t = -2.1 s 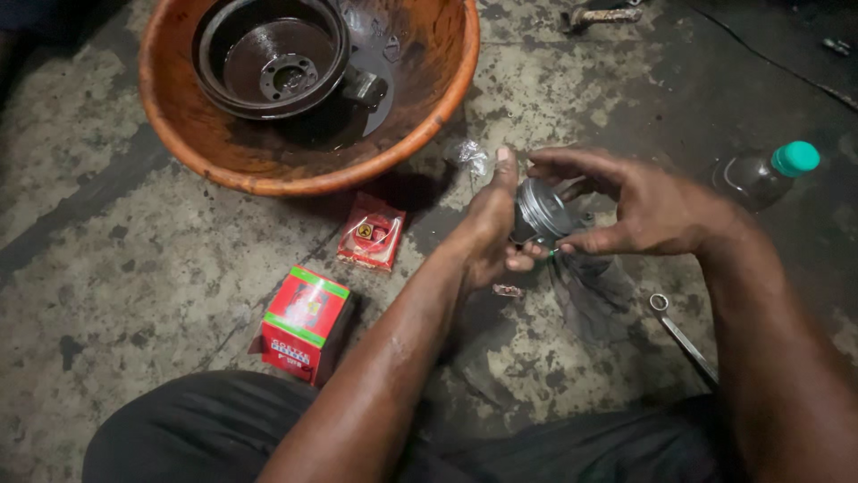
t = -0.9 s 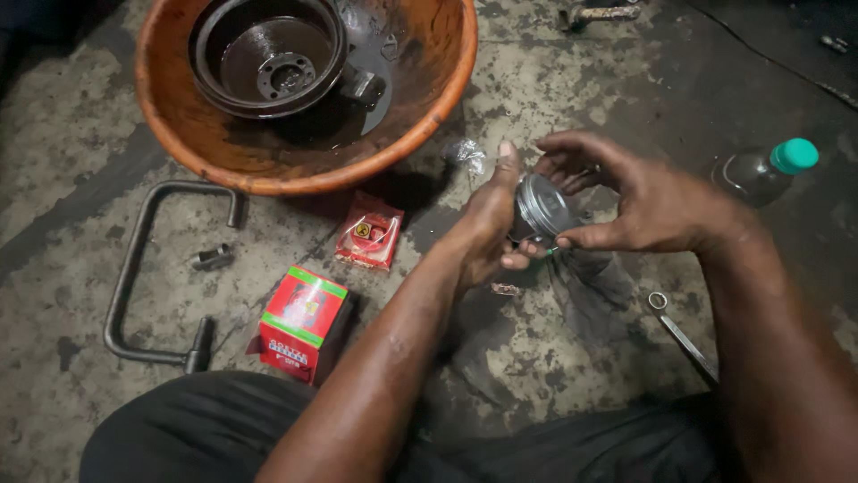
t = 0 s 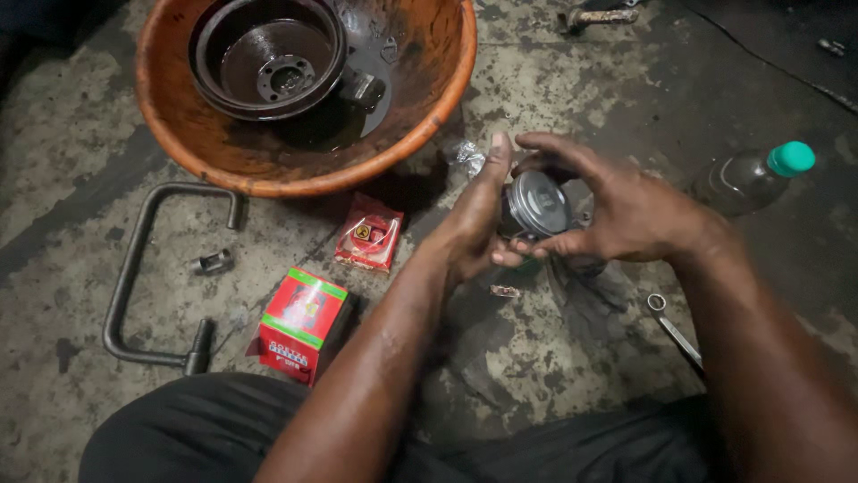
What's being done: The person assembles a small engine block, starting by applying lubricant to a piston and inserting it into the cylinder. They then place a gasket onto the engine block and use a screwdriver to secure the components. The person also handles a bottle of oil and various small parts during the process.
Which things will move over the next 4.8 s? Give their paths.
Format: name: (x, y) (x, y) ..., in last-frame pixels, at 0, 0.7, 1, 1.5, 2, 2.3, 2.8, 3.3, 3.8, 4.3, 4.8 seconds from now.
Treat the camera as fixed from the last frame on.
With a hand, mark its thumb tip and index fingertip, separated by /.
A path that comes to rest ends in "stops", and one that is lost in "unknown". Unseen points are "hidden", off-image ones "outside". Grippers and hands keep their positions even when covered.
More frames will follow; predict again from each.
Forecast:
silver piston: (536, 205) (487, 250) (473, 246) (480, 251) stops
steel piston pin: hidden (532, 196) (536, 188) (527, 204) (510, 166) (545, 181) (520, 167) (520, 186) (526, 177) (502, 152) (528, 167)
green-handled screwdriver: (543, 257) (543, 257) (543, 257) (543, 257) (546, 249) (570, 148) (581, 149) (569, 155) (574, 164) (612, 145) (595, 150)
left hand: (497, 125)/(572, 170) (473, 250)/(475, 238) (475, 241)/(461, 230) (536, 208)/(540, 194) (519, 180)/(509, 154) (545, 191)/(546, 174) (521, 163)/(514, 163) (498, 162)/(507, 152) (520, 161)/(522, 163) (493, 142)/(499, 136) (519, 155)/(526, 150)
right hand: (539, 263)/(517, 133) (529, 210)/(530, 183) (541, 200)/(548, 182) (550, 204)/(544, 191) (573, 258)/(558, 239) (561, 164)/(542, 163) (541, 167)/(540, 162) (531, 173)/(525, 159) (542, 155)/(540, 162) (582, 164)/(589, 126) (548, 165)/(540, 162)

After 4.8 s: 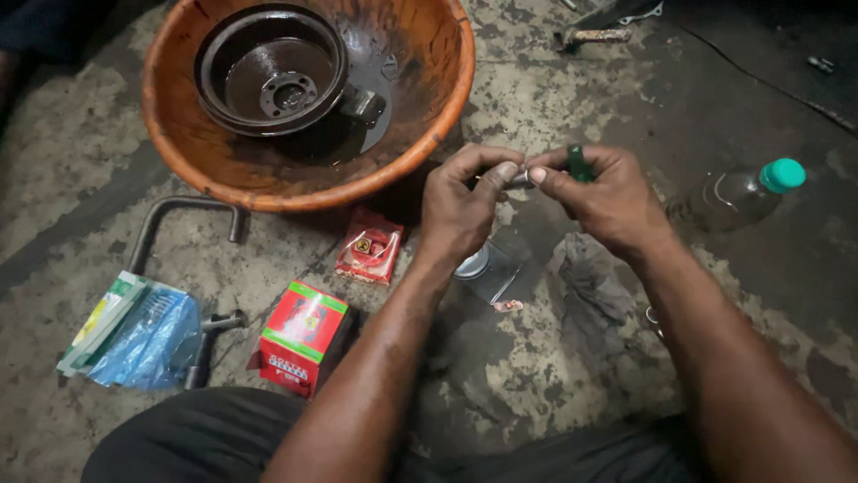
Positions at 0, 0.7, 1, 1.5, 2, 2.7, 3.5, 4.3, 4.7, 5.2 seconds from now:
silver piston: (472, 263) (472, 263) (472, 263) (472, 263) (472, 263) (472, 263) (472, 263) (466, 254) (468, 271) (497, 171)
steel piston pin: (519, 178) (524, 189) (516, 186) (534, 183) (496, 159) (522, 176) (515, 168) (577, 272) (569, 271) (573, 162)
green-handled screwdriver: (578, 164) (555, 166) (553, 158) (585, 156) (614, 164) (568, 170) (592, 157) (578, 240) (570, 243) (635, 155)
left hand: (510, 167)/(516, 163) (519, 176)/(530, 168) (531, 180)/(518, 153) (531, 195)/(533, 152) (483, 172)/(490, 132) (502, 178)/(505, 144) (506, 178)/(502, 147) (463, 266)/(439, 237) (469, 267)/(448, 235) (467, 160)/(498, 164)
right hand: (539, 177)/(531, 174) (537, 183)/(535, 194) (535, 169)/(530, 176) (572, 164)/(585, 142) (611, 177)/(621, 149) (548, 179)/(546, 177) (554, 163)/(555, 159) (580, 255)/(574, 239) (566, 257)/(568, 243) (584, 174)/(587, 158)

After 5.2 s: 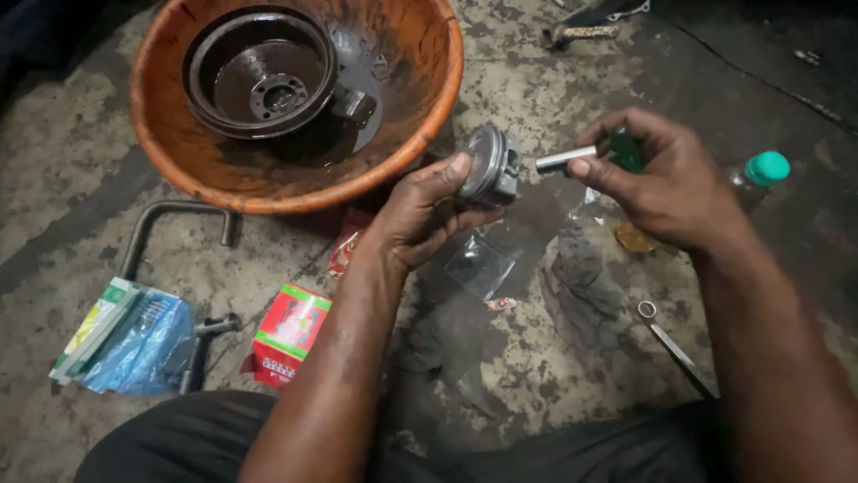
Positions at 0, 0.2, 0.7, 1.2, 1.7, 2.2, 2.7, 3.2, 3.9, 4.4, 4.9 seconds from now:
silver piston: (489, 166) (485, 162) (478, 154) (499, 166) (493, 162) (521, 162) (491, 161) (479, 154) (471, 152) (474, 160) (476, 167)
steel piston pin: (566, 158) (569, 148) (541, 202) (535, 229) (551, 224) (570, 185) (549, 151) (537, 154) (513, 153) (517, 159) (518, 166)
green-handled screwdriver: (626, 150) (636, 139) (584, 177) (560, 190) (561, 181) (599, 146) (608, 156) (583, 173) (526, 211) (502, 228) (578, 154)
left hand: (461, 158)/(492, 161) (455, 152)/(488, 160) (470, 165)/(479, 140) (489, 168)/(471, 161) (467, 150)/(491, 145) (498, 158)/(522, 149) (483, 156)/(499, 146) (472, 148)/(493, 137) (464, 145)/(483, 141) (465, 150)/(483, 150) (472, 158)/(486, 157)
right hand: (576, 170)/(580, 155) (583, 158)/(582, 141) (555, 202)/(540, 188) (544, 214)/(520, 183) (556, 199)/(524, 179) (589, 165)/(567, 154) (554, 160)/(553, 139) (541, 162)/(545, 144) (519, 188)/(519, 179) (508, 244)/(491, 206) (542, 164)/(539, 152)

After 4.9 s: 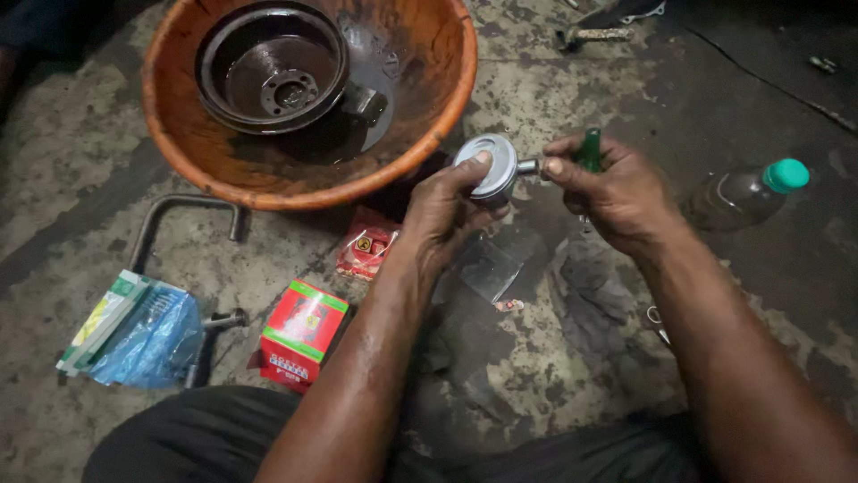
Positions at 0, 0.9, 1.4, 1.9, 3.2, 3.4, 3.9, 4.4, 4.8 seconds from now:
silver piston: (487, 168) (493, 171) (495, 168) (497, 169) (500, 223) (493, 259) (498, 259) (531, 240) (529, 240)
steel piston pin: (528, 168) (526, 167) (533, 166) (537, 169) (537, 215) (525, 241) hidden hidden hidden
green-handled screwdriver: (590, 157) (572, 162) (590, 166) (580, 169) (559, 199) (543, 222) (542, 229) (574, 217) (566, 198)
small clear zip bag: (491, 270) (491, 270) (491, 270) (491, 270) (491, 270) (495, 268) (506, 264) (516, 260) (506, 247)
left hand: (482, 158)/(496, 158) (483, 160)/(500, 159) (485, 158)/(503, 160) (498, 165)/(505, 165) (496, 214)/(477, 233) (494, 249)/(465, 270) (493, 258)/(459, 275) (514, 238)/(495, 221) (518, 212)/(504, 171)
right hand: (553, 167)/(550, 154) (532, 173)/(525, 149) (535, 187)/(535, 158) (533, 191)/(535, 165) (536, 223)/(528, 210) (528, 248)/(517, 242) (527, 253)/(522, 244) (561, 241)/(571, 222) (540, 211)/(553, 233)

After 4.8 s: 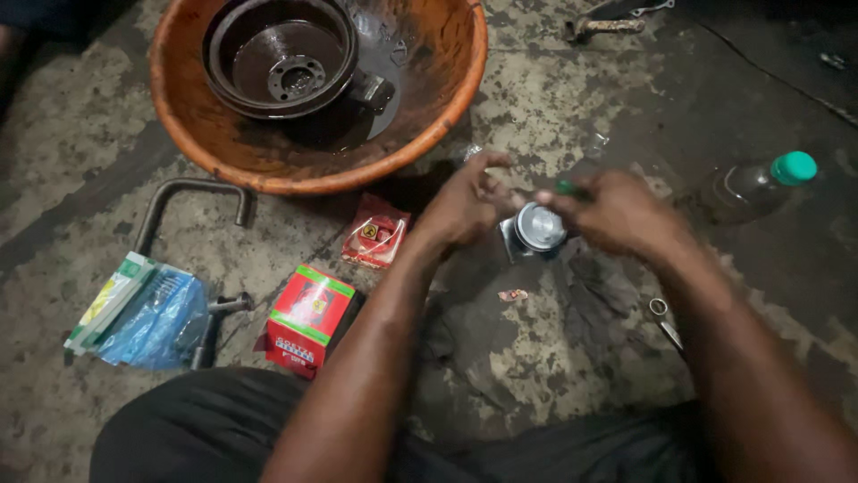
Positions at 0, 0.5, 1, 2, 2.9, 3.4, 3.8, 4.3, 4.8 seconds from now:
green-handled screwdriver: (571, 190) (604, 163) hidden hidden hidden hidden (598, 279) (598, 279) hidden
green and white VCI pouch: (111, 302) (111, 302) (192, 270) (357, 206) (442, 188) (429, 199) (463, 220) (500, 257) (464, 218)
blue plastic bag: (155, 322) (155, 322) (155, 322) (354, 292) (523, 246) (565, 281) (533, 323) stops
left hand: (523, 203)/(509, 163) (470, 116)/(478, 133) (300, 123)/(296, 130) (335, 250)/(325, 211) (432, 138)/(423, 136) (426, 150)/(416, 144) (459, 167)/(449, 164) (486, 231)/(486, 203) (464, 197)/(453, 178)
right hand: (545, 203)/(557, 225) (573, 169)/(582, 166) (576, 262)/(584, 243) (505, 245)/(483, 196) (557, 211)/(537, 194) (569, 228)/(563, 217) (518, 219)/(515, 203) (517, 221)/(512, 217) (598, 257)/(586, 238)

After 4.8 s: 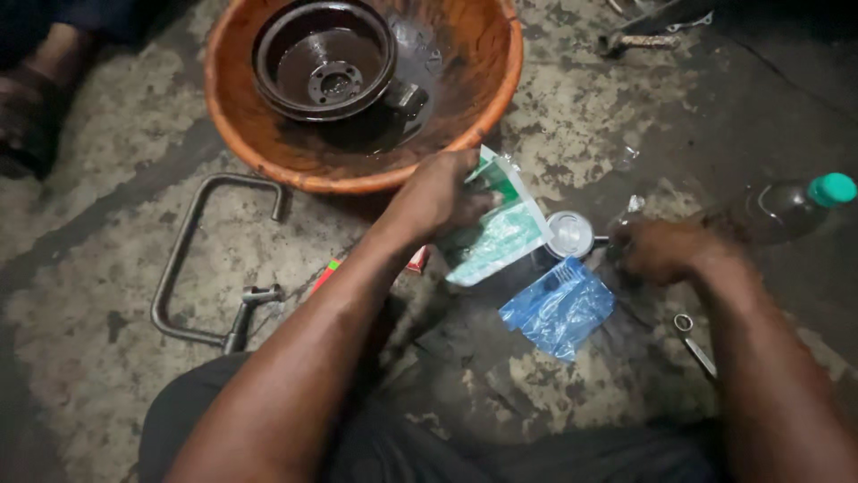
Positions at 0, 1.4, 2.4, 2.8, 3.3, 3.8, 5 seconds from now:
green and white VCI pouch: (493, 221) (566, 282) (481, 188) (414, 135) (472, 172) (475, 182) (541, 126)
left hand: (493, 202)/(483, 183) (564, 268)/(591, 220) (471, 129)/(468, 142) (367, 36)/(370, 41) (477, 112)/(484, 105) (485, 137)/(488, 134) (498, 172)/(509, 147)
right hand: (625, 268)/(613, 249) (570, 189)/(574, 188) (509, 201)/(509, 216) (530, 196)/(525, 184) (563, 225)/(560, 215) (547, 246)/(533, 228) (569, 295)/(569, 284)

